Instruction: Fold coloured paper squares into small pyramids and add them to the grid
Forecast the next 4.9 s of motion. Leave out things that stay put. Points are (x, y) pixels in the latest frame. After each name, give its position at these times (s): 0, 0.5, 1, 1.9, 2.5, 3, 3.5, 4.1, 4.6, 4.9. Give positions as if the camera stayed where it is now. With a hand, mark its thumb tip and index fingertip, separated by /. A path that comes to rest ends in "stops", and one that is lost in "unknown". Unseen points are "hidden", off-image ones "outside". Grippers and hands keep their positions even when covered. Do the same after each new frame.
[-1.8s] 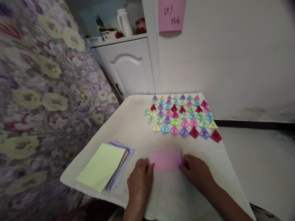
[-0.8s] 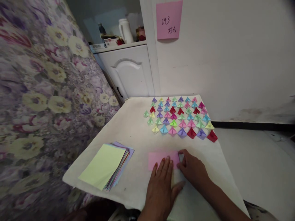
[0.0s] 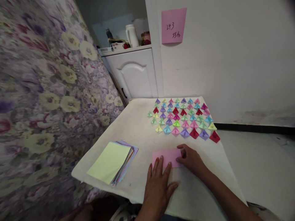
pink paper sheet: (166, 158) (168, 158) (169, 157) (169, 157) (177, 142) (180, 148) (177, 146) (180, 145) (178, 147) (179, 148)
left hand: (173, 183)/(171, 163) (157, 169)/(155, 157) (151, 165)/(146, 155) (173, 159)/(175, 157) (183, 144)/(183, 142) (187, 150)/(188, 147) (181, 150)/(188, 155) (184, 149)/(192, 158) (189, 152)/(191, 156) (188, 152)/(190, 157)
right hand: (180, 159)/(178, 149) (182, 157)/(185, 160) (182, 156)/(187, 158) (182, 160)/(181, 159) (201, 150)/(195, 140) (197, 157)/(191, 154) (191, 151)/(192, 153) (192, 148)/(198, 153) (191, 150)/(196, 154) (192, 150)/(195, 147)

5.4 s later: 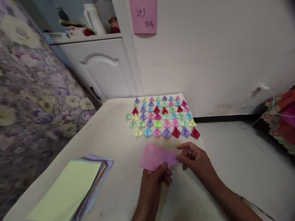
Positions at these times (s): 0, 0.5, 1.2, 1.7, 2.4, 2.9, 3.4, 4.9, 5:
pink paper sheet: (158, 158) (164, 161) (171, 154) (168, 156) (167, 153) (167, 161) (166, 160) (169, 156) (169, 155)
left hand: (167, 162)/(168, 169) (175, 169)/(177, 178) (167, 164)/(168, 173) (164, 162)/(167, 163) (164, 161)/(166, 161) (158, 172)/(166, 165) (163, 173)/(167, 167) (164, 169)/(166, 166) (164, 170)/(167, 166)
right hand: (177, 156)/(178, 150) (173, 166)/(174, 169) (175, 157)/(181, 161) (171, 165)/(169, 162) (174, 160)/(173, 151) (178, 165)/(177, 165) (177, 166)/(174, 165) (173, 162)/(180, 167) (173, 162)/(181, 168)

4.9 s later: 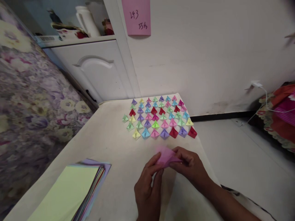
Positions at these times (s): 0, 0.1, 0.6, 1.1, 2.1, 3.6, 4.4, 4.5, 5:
left hand: (162, 171)/(163, 167) (162, 171)/(164, 167) (160, 170)/(161, 167) (159, 166)/(147, 156) (163, 166)/(164, 170) (165, 164)/(166, 176) (164, 167)/(164, 179) (163, 166)/(162, 179) (163, 166)/(160, 180)
right hand: (171, 163)/(178, 168) (170, 163)/(179, 168) (169, 165)/(177, 168) (169, 163)/(172, 148) (171, 163)/(170, 156) (171, 159)/(176, 163) (171, 160)/(172, 150) (170, 163)/(170, 150) (166, 169)/(167, 158)

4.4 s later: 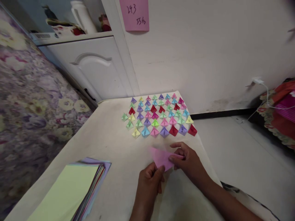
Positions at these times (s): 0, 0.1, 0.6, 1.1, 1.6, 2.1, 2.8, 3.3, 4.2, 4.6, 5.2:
pink paper sheet: (164, 158) (164, 158) (162, 156) (161, 155) (159, 156) (163, 156) (162, 158) (167, 156) (162, 163) (160, 162) (158, 166)
left hand: (164, 165)/(164, 177) (163, 164)/(162, 177) (162, 164)/(160, 178) (160, 163)/(158, 177) (159, 163)/(157, 176) (165, 166)/(163, 176) (166, 167)/(164, 178) (170, 170)/(168, 180) (163, 166)/(163, 172) (163, 165)/(163, 171) (164, 166)/(165, 162)
right hand: (171, 158)/(172, 148) (169, 161)/(170, 148) (166, 168)/(166, 156) (173, 159)/(174, 151) (184, 147)/(183, 143) (167, 165)/(170, 169) (167, 164)/(170, 168) (168, 162)/(173, 170) (161, 171)/(163, 176) (163, 171)/(161, 172) (173, 163)/(169, 162)

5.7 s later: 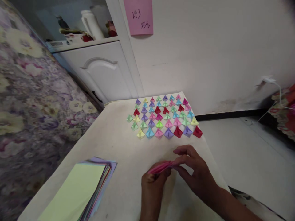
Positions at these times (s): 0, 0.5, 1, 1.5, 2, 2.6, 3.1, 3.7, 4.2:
pink paper sheet: (164, 166) (163, 166) (163, 167) (163, 171) (165, 166) (169, 164) (173, 185) (178, 192) (171, 175)
left hand: (170, 168)/(171, 163) (170, 168)/(170, 162) (170, 168)/(168, 159) (169, 169)/(168, 162) (170, 165)/(169, 153) (172, 170)/(175, 161) (170, 182)/(175, 173) (176, 200)/(175, 205) (168, 180)/(163, 184)
right hand: (178, 165)/(173, 166) (178, 166)/(173, 167) (180, 166)/(171, 168) (179, 166)/(169, 169) (179, 169)/(169, 169) (176, 168)/(171, 170) (180, 184)/(176, 187) (188, 200)/(183, 197) (183, 181)/(179, 175)

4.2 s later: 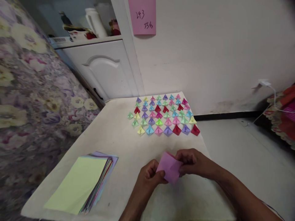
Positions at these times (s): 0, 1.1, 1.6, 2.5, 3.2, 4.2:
pink paper sheet: (170, 168) (165, 157) (172, 161) (171, 163) (169, 163) (167, 162)
left hand: (167, 171)/(162, 175) (169, 163)/(170, 162) (176, 171)/(176, 176) (174, 166)/(175, 167) (172, 163)/(172, 168) (170, 163)/(170, 169)
right hand: (181, 172)/(177, 167) (170, 161)/(168, 145) (170, 157)/(173, 159) (172, 158)/(174, 160) (174, 156)/(175, 151) (173, 158)/(175, 158)

